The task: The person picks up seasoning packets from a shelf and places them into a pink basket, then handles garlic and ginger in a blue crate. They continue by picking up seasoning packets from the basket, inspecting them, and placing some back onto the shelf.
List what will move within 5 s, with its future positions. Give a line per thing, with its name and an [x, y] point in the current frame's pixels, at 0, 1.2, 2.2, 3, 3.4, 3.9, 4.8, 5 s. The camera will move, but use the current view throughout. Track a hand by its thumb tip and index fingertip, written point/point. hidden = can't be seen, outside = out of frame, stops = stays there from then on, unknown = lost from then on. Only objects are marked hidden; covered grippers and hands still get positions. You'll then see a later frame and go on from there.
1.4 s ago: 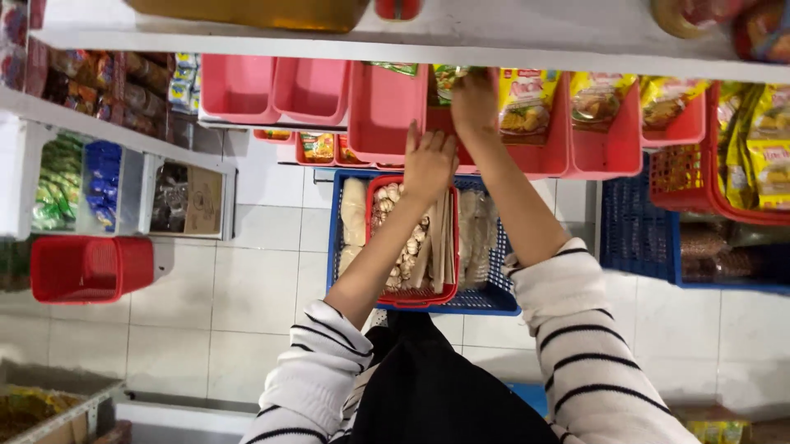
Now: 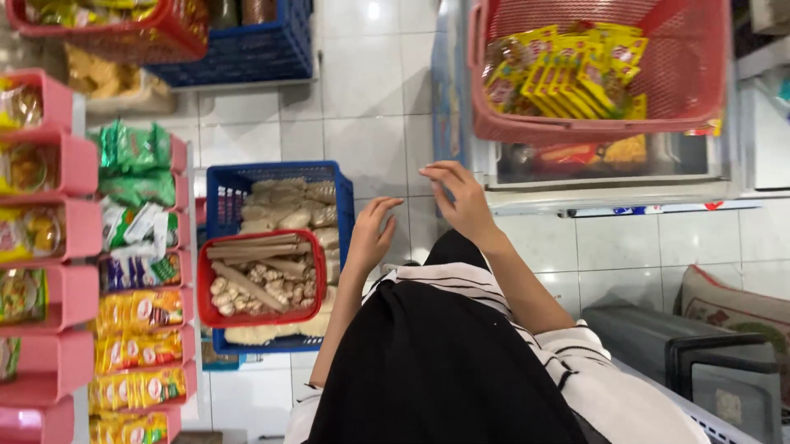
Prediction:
yellow-green Racik seasoning packet: hidden [606, 49] [415, 154] [299, 281] [154, 270] [69, 290] [75, 327] [75, 327]
empty pink plastic bin: outside outside outside outside outside outside outside [130, 437]
empty pink plastic bin: [31, 423] [31, 423] [31, 423] [31, 423] [31, 423] [31, 423] [103, 421] [98, 418]
left hand: [393, 219]/[399, 202] [618, 54]/[595, 29] [384, 166]/[406, 141] [289, 295]/[299, 271] [212, 283]/[175, 296] [133, 283]/[119, 286] [157, 416]/[139, 427] [155, 407]/[143, 417]
right hand: [435, 185]/[425, 171] [602, 39]/[603, 43] [431, 131]/[413, 94] [331, 258]/[305, 242] [204, 249]/[190, 250] [88, 274]/[84, 271] [284, 221]/[273, 222] [302, 252]/[291, 253]

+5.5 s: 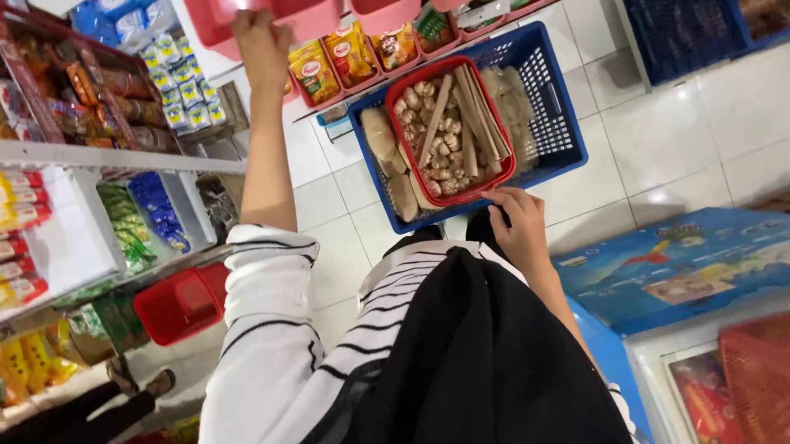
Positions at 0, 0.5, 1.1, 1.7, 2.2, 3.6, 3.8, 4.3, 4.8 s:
yellow-green Racik seasoning packet: hidden hidden hidden outside [780, 433] [421, 236] [372, 222] [366, 154] outside
empty pink plastic bin: [228, 19] [209, 10] hidden hidden hidden [131, 84] stops
left hand: [287, 27]/[275, 24] [293, 39]/[278, 27] [564, 238]/[585, 226] outside [781, 439]/outside [399, 218]/[436, 215] [358, 205]/[389, 196] [368, 175]/[365, 157] [286, 43]/[260, 20]
right hand: [490, 208]/[486, 194] [499, 208]/[493, 197] [618, 287]/[627, 274] outside [786, 420]/outside [429, 262]/[439, 226] [372, 239]/[368, 207] [397, 148]/[398, 100] [325, 9]/outside

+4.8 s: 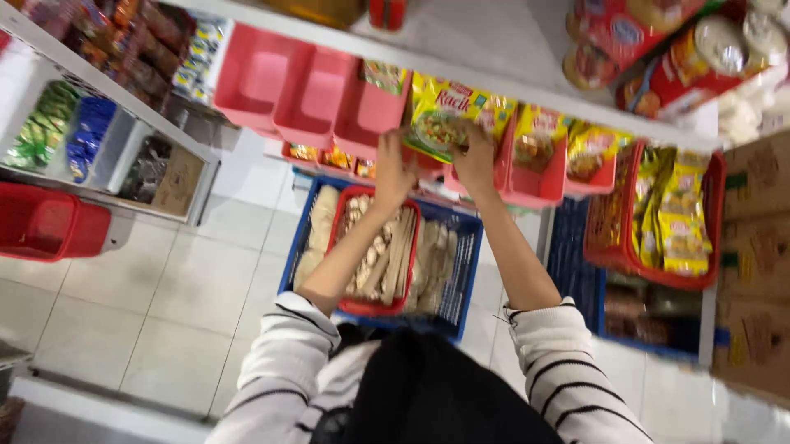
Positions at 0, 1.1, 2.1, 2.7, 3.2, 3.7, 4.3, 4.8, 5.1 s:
yellow-green Racik seasoning packet: [443, 118] [414, 118] stops
yellow-green Racik seasoning packet: hidden hidden hidden outside outside outside outside [231, 360] [257, 351]
left hand: [410, 157]/[405, 133] [428, 281]/[432, 265] outside outside outside outside [182, 405]/[227, 390] [246, 366]/[248, 343] [251, 360]/[251, 339]
right hand: [449, 149]/[455, 122] [467, 286]/[473, 276] outside outside outside outside [239, 420]/[267, 377] [288, 368]/[297, 344] [312, 360]/[318, 337]

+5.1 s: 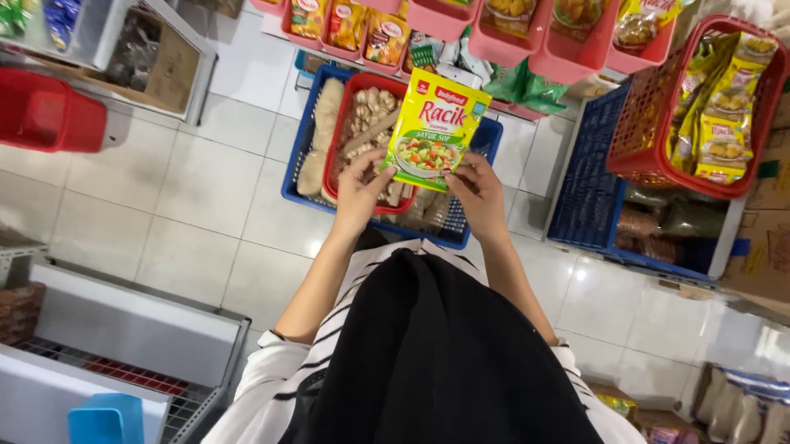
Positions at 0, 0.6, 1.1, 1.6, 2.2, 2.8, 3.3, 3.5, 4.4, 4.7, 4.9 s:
yellow-green Racik seasoning packet: [436, 130] [410, 152] [447, 47] outside outside outside outside outside hidden hidden hidden
left hand: [392, 171]/[391, 152] [375, 188]/[375, 175] [410, 100]/[407, 66] [471, 27]/[478, 3] [470, 39]/[468, 43] [481, 52]/[487, 45] [427, 146]/[439, 130] [409, 200]/[422, 187] outside outside outside
right hand: [451, 177]/[457, 156] [423, 197]/[424, 186] [462, 113]/[467, 96] [508, 9]/outside outside [492, 4]/outside [451, 149]/[454, 134] [438, 200]/[445, 186] outside outside outside

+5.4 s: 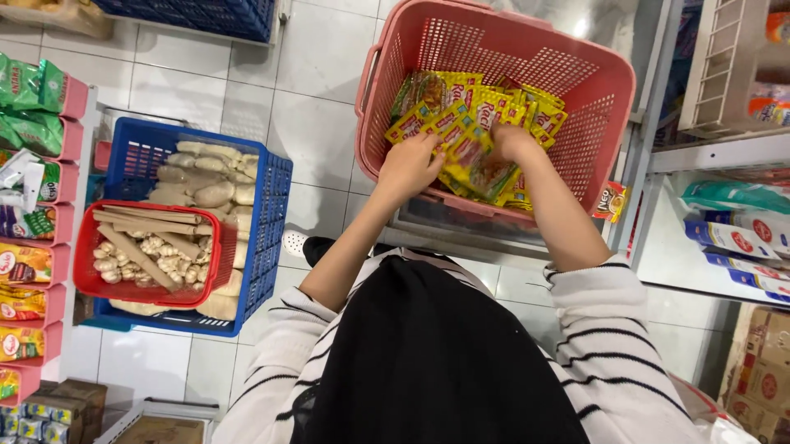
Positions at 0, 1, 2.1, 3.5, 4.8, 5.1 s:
yellow-green Racik seasoning packet: [481, 158] [210, 200] outside hidden hidden hidden
yellow-green Racik seasoning packet: hidden hidden hidden hidden [514, 226] [405, 284]
left hand: [442, 155]/[436, 142] [242, 206]/[258, 173] outside [255, 281]/[259, 266] [466, 218]/[452, 166] [394, 218]/[410, 198]
right hand: [486, 165]/[500, 129] [234, 235]/[190, 198] outside [294, 272]/[283, 254] [520, 211]/[521, 193] [449, 227]/[463, 206]

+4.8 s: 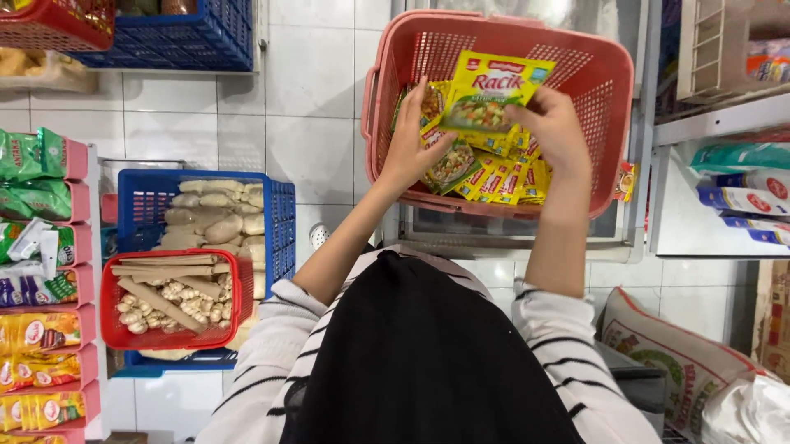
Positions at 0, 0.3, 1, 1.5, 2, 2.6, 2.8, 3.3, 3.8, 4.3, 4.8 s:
yellow-green Racik seasoning packet: [494, 95] [379, 153] outside outside outside outside outside outside hidden hidden hidden
yellow-green Racik seasoning packet: hidden hidden hidden hidden hidden hidden hidden hidden [396, 196] [465, 160] [507, 94]
left hand: [454, 137]/[427, 83] [378, 149]/[393, 132] [130, 308]/[121, 285] outside outside outside outside outside [300, 221]/[304, 202] [444, 165]/[435, 149] [475, 140]/[441, 87]
right hand: [508, 115]/[505, 97] [432, 133]/[441, 106] [172, 271]/[150, 244] outside outside outside [15, 326]/outside [167, 285]/[150, 279] [395, 208]/[388, 192] [474, 160]/[483, 126] [516, 115]/[512, 99]

